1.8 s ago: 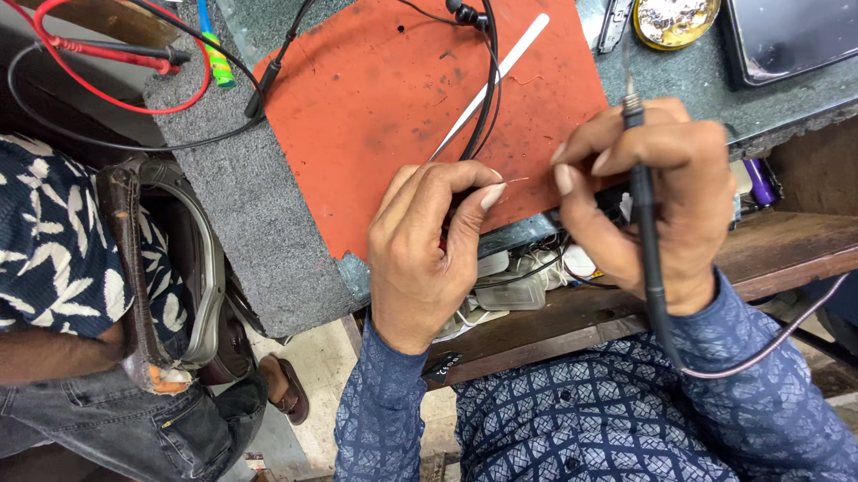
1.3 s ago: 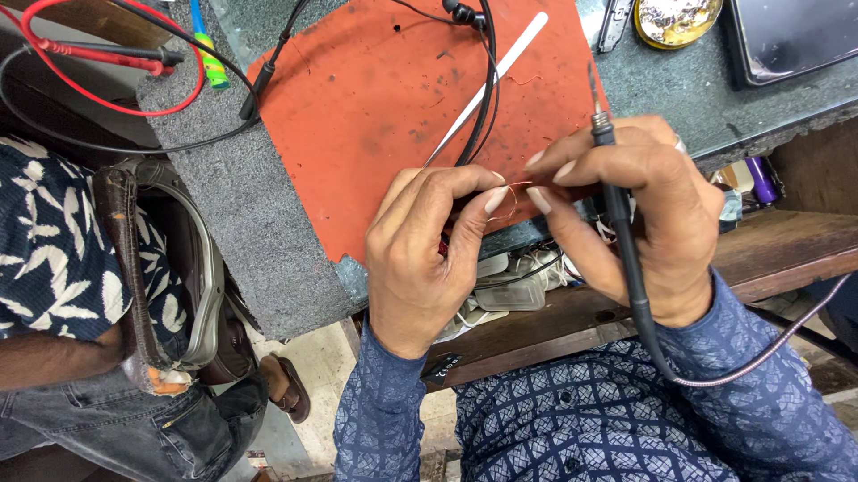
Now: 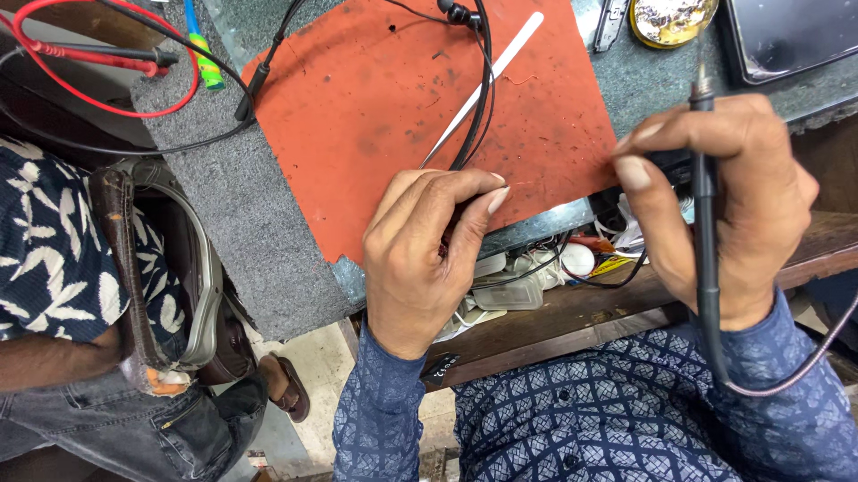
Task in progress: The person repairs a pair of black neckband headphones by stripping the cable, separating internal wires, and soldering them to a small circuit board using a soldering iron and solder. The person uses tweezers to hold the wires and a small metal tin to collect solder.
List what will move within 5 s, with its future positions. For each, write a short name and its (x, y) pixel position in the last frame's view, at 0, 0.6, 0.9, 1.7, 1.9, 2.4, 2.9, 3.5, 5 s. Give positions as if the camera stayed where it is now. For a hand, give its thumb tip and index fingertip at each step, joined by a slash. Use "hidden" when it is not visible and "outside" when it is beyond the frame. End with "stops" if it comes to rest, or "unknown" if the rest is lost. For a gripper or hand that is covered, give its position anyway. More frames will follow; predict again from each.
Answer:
black soldering iron: (705, 208) (624, 279) (623, 276) (627, 274) (628, 273) (794, 148) (728, 181) (665, 214) (610, 227)
small round yellow solder tin: (672, 15) (672, 15) (672, 15) (672, 15) (672, 15) (672, 15) (583, 92) (516, 152) (516, 152)
black neckband headphones: (487, 54) (491, 51) (493, 49) (492, 49) (493, 49) (489, 48) (493, 38) (485, 26) (485, 26)
left hand: (498, 195)/(489, 186) (500, 191)/(492, 181) (501, 189)/(494, 180) (503, 189)/(495, 179) (504, 188)/(496, 178) (498, 186)/(489, 176) (487, 192)/(482, 172) (496, 161)/(487, 146) (498, 167)/(487, 140)
right hand: (634, 154)/(661, 144) (570, 233)/(581, 202) (570, 230)/(581, 199) unknown

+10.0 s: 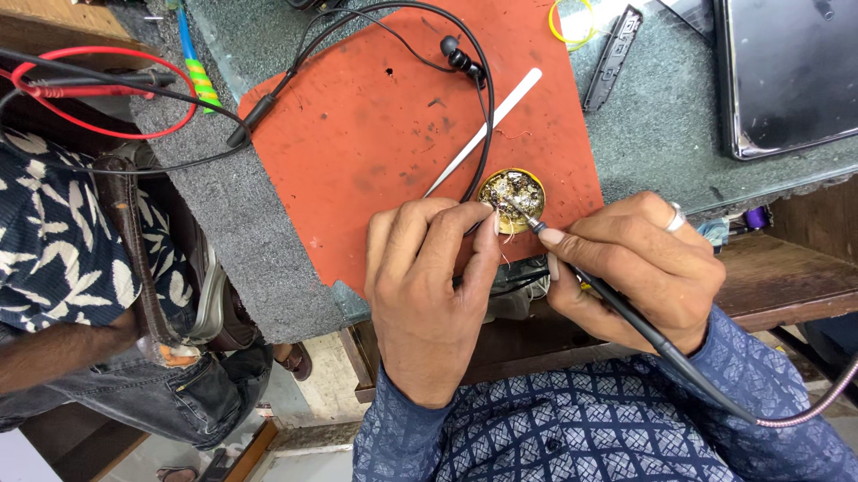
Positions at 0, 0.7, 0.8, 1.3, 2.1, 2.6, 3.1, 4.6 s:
black soldering iron: (606, 291) (621, 287) (634, 287) (629, 288) stops
right hand: (557, 254)/(556, 234) (568, 251)/(581, 230) (577, 250)/(593, 230) (564, 248)/(583, 238) (561, 248)/(577, 240) stops

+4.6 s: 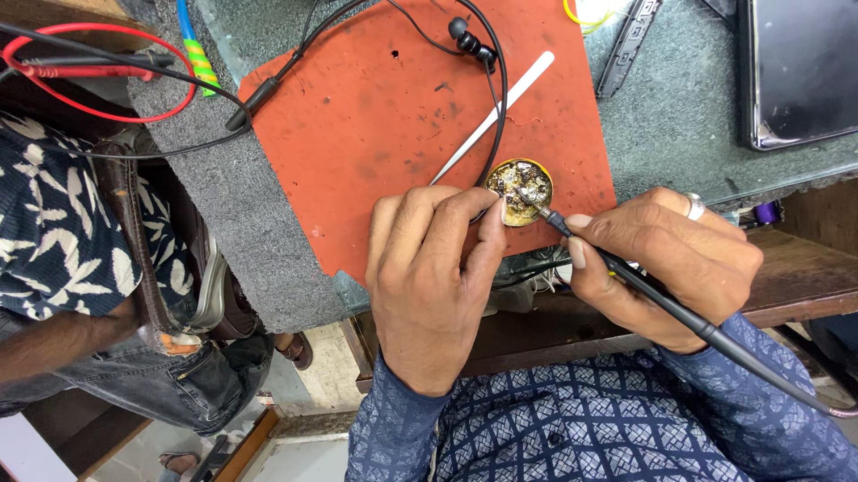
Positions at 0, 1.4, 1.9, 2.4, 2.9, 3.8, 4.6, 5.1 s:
black soldering iron: (635, 277) (634, 280) (636, 280) (699, 259) (619, 282) (620, 277) (694, 298) (631, 310)
left hand: (498, 213)/(486, 198) (498, 215)/(485, 201) (497, 216)/(486, 200) (494, 219)/(483, 206) (489, 235)/(481, 221) (491, 236)/(488, 217) (497, 216)/(483, 211) (491, 202)/(475, 202)
right hand: (569, 235)/(584, 227) (571, 236)/(586, 227) (569, 234)/(587, 227) (636, 227)/(641, 191) (540, 249)/(562, 221) (537, 236)/(568, 208) (647, 242)/(659, 170) (588, 257)/(608, 239)

